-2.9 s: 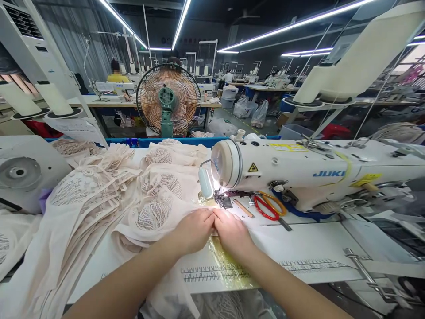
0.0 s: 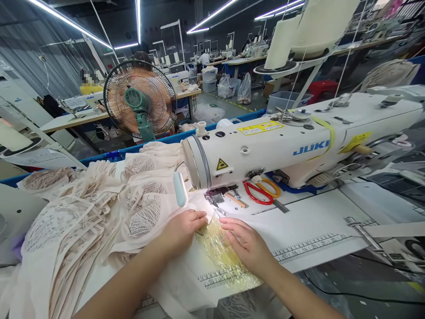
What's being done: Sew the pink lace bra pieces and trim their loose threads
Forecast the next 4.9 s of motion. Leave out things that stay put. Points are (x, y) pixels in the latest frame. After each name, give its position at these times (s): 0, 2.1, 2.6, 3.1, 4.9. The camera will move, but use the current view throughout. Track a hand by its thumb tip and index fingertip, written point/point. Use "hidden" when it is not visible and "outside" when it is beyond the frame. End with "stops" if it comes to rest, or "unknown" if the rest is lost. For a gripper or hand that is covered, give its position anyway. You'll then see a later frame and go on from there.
pink lace bra piece: (157, 241) hidden (158, 227) (170, 236) (161, 250)

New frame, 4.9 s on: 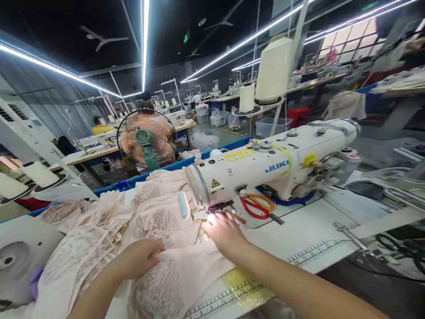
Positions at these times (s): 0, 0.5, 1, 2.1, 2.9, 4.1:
pink lace bra piece: (174, 270) (182, 281) (183, 286) (185, 275) (186, 270) (172, 251)
left hand: (155, 262)/(166, 258) (193, 229)/(195, 229) unknown
right hand: (212, 234)/(206, 236) (213, 278)/(205, 274) (214, 277)/(202, 279) (232, 257)/(222, 251) (232, 257)/(222, 247) (230, 256)/(219, 241)

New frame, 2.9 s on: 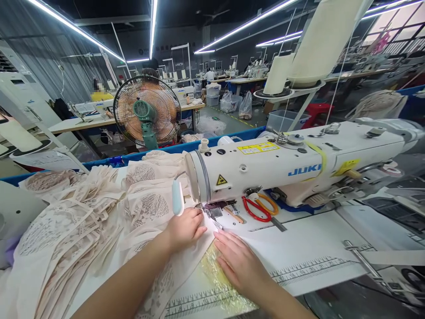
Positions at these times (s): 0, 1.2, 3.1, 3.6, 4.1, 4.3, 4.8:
pink lace bra piece: (169, 266) (156, 244) (149, 223) (145, 214) stops
pink lace bra piece: hidden hidden hidden hidden outside (184, 292) (148, 257)
left hand: (206, 228)/(205, 219) (206, 240)/(214, 233) (166, 250)/(168, 231) outside (191, 313)/(196, 279) (144, 260)/(149, 240) (175, 242)/(185, 234)

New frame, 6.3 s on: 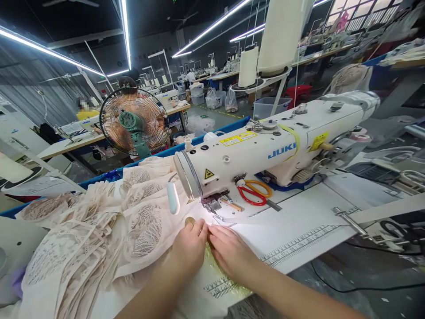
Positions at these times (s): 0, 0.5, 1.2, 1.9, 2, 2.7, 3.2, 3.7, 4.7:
pink lace bra piece: (156, 253) (157, 248) (162, 249) (169, 270) (176, 274) (179, 259) (170, 267) stops
left hand: (201, 236)/(207, 226) (196, 230)/(207, 224) (188, 219)/(199, 214) (128, 259)/(137, 245) (133, 251)/(141, 244) (194, 201)/(193, 204) (205, 234)/(206, 220) (208, 230)/(206, 216) (209, 229)/(206, 216)
right hand: (215, 248)/(205, 236) (220, 249)/(210, 242) (214, 263)/(205, 259) (235, 301)/(224, 307) (237, 270)/(226, 280) (202, 253)/(197, 236) (207, 261)/(198, 242) (213, 258)/(201, 243) (217, 246)/(207, 240)

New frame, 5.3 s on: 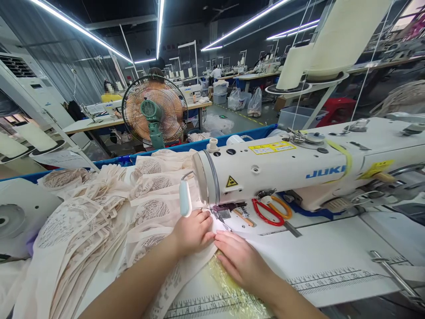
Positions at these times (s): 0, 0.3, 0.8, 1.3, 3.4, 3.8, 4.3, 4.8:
pink lace bra piece: (167, 261) (168, 260) (158, 246) (158, 237) (153, 212) stops
pink lace bra piece: hidden hidden hidden hidden outside (159, 262) (157, 262) (159, 256)
left hand: (213, 234)/(212, 220) (213, 232)/(212, 219) (216, 244)/(219, 233) (208, 227)/(214, 224) outside (124, 249)/(133, 240) (214, 249)/(213, 231) (216, 239)/(213, 221)
right hand: (222, 253)/(212, 246) (224, 251)/(213, 244) (228, 243)/(217, 239) (227, 244)/(216, 237) unknown

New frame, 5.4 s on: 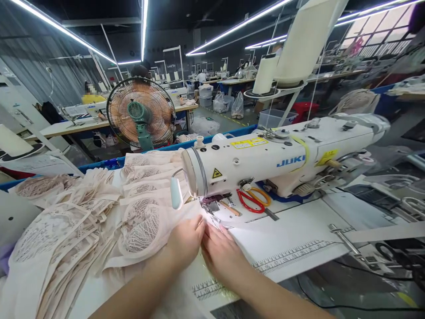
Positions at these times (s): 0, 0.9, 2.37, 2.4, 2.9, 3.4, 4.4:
pink lace bra piece: (154, 248) (157, 244) (167, 267) (166, 266) (174, 259) (170, 262) (166, 263)
right hand: (206, 247)/(197, 231) (226, 254)/(216, 243) (228, 250)/(231, 260) (226, 247)/(227, 256) (200, 250)/(195, 239) (192, 258)/(186, 233) (206, 248)/(199, 234)

